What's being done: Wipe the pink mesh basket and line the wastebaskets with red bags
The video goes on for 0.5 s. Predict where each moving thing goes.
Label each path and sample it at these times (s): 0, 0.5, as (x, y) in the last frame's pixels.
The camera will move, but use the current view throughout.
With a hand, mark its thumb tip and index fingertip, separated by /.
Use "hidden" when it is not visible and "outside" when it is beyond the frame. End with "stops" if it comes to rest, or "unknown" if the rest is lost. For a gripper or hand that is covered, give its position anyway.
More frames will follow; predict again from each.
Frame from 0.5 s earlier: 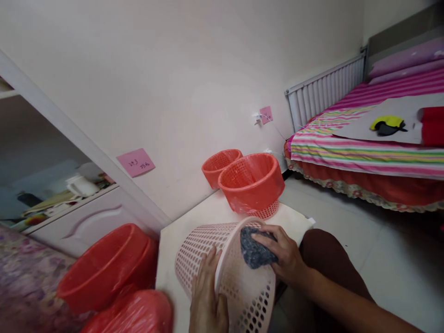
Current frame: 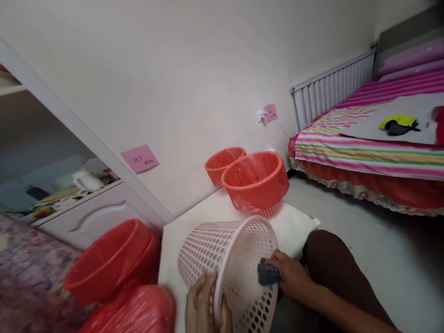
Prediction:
dark gray cleaning cloth: (268, 273) (249, 332)
right hand: (282, 281)/(265, 270) outside/(248, 320)

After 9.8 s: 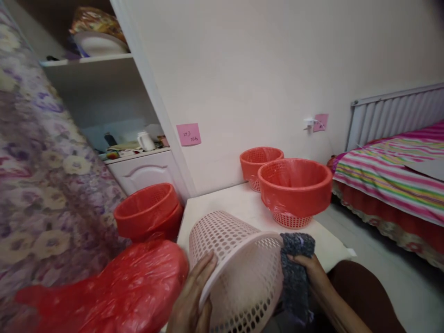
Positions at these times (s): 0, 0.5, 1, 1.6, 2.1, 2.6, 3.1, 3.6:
dark gray cleaning cloth: (295, 266) (271, 246) (290, 253) (292, 279) (277, 241) (291, 257) (291, 277) (307, 267)
left hand: (207, 295)/(216, 265) (210, 278)/(220, 255) (202, 286)/(211, 259) (202, 287)/(210, 261) unknown
right hand: (290, 258)/(289, 250) (271, 251)/(268, 236) (284, 250)/(283, 239) (286, 268)/(283, 266) (277, 246)/(273, 229) (286, 254)/(282, 247) (284, 269)/(280, 264) (300, 254)/(295, 247)

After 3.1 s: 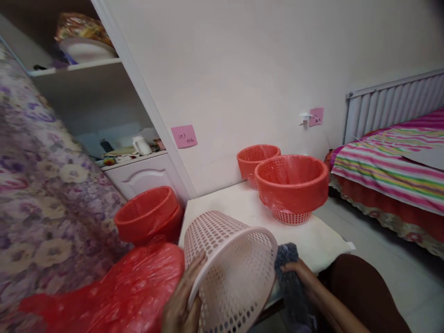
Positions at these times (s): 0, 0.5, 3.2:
dark gray cleaning cloth: (289, 273) (304, 262) hidden
left hand: (197, 289)/(202, 263) (182, 284)/(177, 263) unknown
right hand: (283, 265)/(279, 261) (297, 250)/(293, 243) unknown

